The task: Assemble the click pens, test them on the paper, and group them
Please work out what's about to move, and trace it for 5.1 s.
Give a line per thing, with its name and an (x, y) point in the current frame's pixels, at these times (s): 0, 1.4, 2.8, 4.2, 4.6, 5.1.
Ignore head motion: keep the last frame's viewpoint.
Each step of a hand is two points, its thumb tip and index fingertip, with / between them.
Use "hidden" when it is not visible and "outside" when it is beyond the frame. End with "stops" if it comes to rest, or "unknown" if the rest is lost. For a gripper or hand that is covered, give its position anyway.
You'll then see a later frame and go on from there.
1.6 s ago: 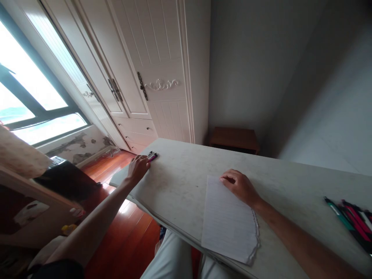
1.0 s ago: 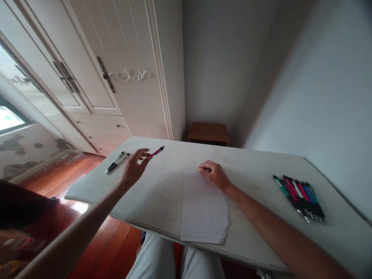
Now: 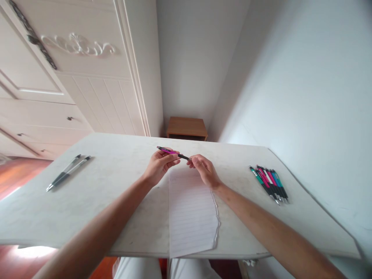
pink click pen barrel: (169, 152) (183, 155) (185, 155) (181, 154) stops
left hand: (178, 155)/(174, 153) (177, 152)/(173, 164) (180, 157)/(177, 158) (170, 148)/(170, 162) stops
right hand: (193, 158)/(188, 164) (202, 151)/(202, 161) (206, 148)/(205, 158) (205, 149)/(204, 159) (207, 150)/(207, 155) (213, 162)/(207, 161)

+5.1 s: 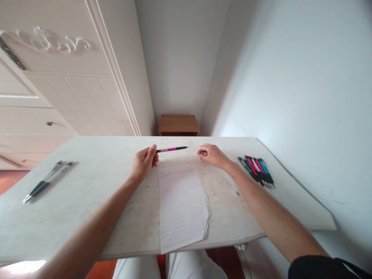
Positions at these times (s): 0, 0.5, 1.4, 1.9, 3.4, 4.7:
left hand: (157, 146)/(157, 159) (157, 146)/(158, 159) (167, 154)/(164, 148) (162, 151)/(163, 160) (166, 154)/(165, 155) (168, 157)/(165, 155)
right hand: (203, 156)/(197, 156) (202, 153)/(197, 150) (188, 155)/(188, 157) stops

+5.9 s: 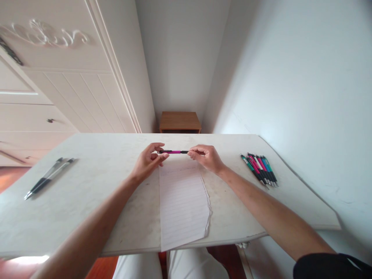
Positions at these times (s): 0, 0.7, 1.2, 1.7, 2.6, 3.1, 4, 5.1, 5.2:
pink click pen barrel: (172, 152) (172, 152) (167, 152) (165, 150) (158, 144) (170, 151) stops
black pen grip section: hidden hidden (185, 152) (186, 149) (190, 145) (185, 150) (188, 148) (198, 157) (198, 156)
thin ink refill: hidden hidden (178, 152) (177, 150) (181, 145) (180, 146) (179, 148) (181, 149) (181, 149)
left hand: (168, 153)/(165, 146) (169, 156)/(163, 147) (160, 147)/(159, 160) (157, 145)/(157, 158) (152, 140)/(155, 145) (167, 152)/(167, 149) stops
right hand: (188, 153)/(188, 156) (188, 153)/(188, 155) (188, 153)/(188, 155) (189, 152)/(190, 151) (194, 147)/(194, 145) (189, 153)/(188, 151) (192, 150)/(192, 147) (202, 160)/(201, 157) (202, 160)/(201, 156)

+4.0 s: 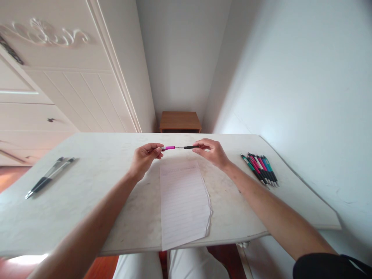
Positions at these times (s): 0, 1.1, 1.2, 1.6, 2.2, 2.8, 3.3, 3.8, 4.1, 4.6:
pink click pen barrel: (167, 148) (169, 149) (169, 149) (171, 151) (176, 155) (170, 151) (171, 153) (176, 158) (174, 156) (166, 154)
black pen grip section: (189, 147) (199, 157) stops
thin ink refill: (180, 147) (182, 149) (182, 149) (184, 151) (187, 155) (182, 153) (183, 154) (187, 159) stops
left hand: (164, 148)/(164, 147) (166, 149)/(165, 148) (167, 150)/(165, 149) (168, 151)/(167, 149) (171, 155)/(170, 152) (166, 151)/(165, 150) (167, 153)/(167, 151) (172, 157)/(171, 155) (170, 155)/(171, 154) (162, 153)/(163, 152)
right hand: (193, 150)/(193, 147) (203, 160)/(202, 157) (203, 160)/(202, 156) (199, 146)/(198, 149) (190, 157)/(189, 158) (198, 156)/(197, 158) (198, 159)/(198, 159) (190, 160)/(189, 161) (196, 157)/(196, 159) (196, 160)/(195, 162)

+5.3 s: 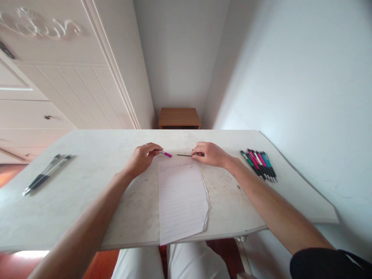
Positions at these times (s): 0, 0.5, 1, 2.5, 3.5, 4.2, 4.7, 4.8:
pink click pen barrel: (165, 153) (160, 153) (159, 155) (159, 158) (154, 159) stops
black pen grip section: (194, 150) (194, 150) (194, 150) (194, 150) (194, 150) (203, 152) stops
left hand: (160, 151)/(164, 151) (156, 154)/(159, 154) (156, 155)/(156, 156) (159, 160)/(159, 158) (151, 152)/(151, 154) (193, 151)/(195, 151) (200, 153)/(202, 152) (201, 153)/(201, 153)
right hand: (194, 157)/(192, 158) (189, 176)/(187, 174) (191, 171)/(190, 172) (182, 151)/(179, 153) (211, 144)/(208, 145) (201, 148)/(198, 146) (202, 146)/(200, 146) (203, 145)/(200, 146)

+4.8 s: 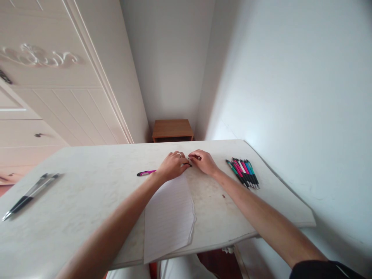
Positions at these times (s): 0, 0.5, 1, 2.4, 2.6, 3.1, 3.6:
black pen grip section: (188, 164) (178, 161) (171, 166) (172, 165) (174, 165) stops
small silver pen tip: (189, 159) (189, 157) (179, 166) stops
left hand: (188, 165)/(189, 165) (180, 162)/(180, 162) (171, 167)/(172, 165) (167, 165)/(172, 165) (168, 166)/(173, 165) stops
right hand: (190, 157)/(188, 158) (191, 157)/(189, 156) (182, 168)/(179, 166) stops

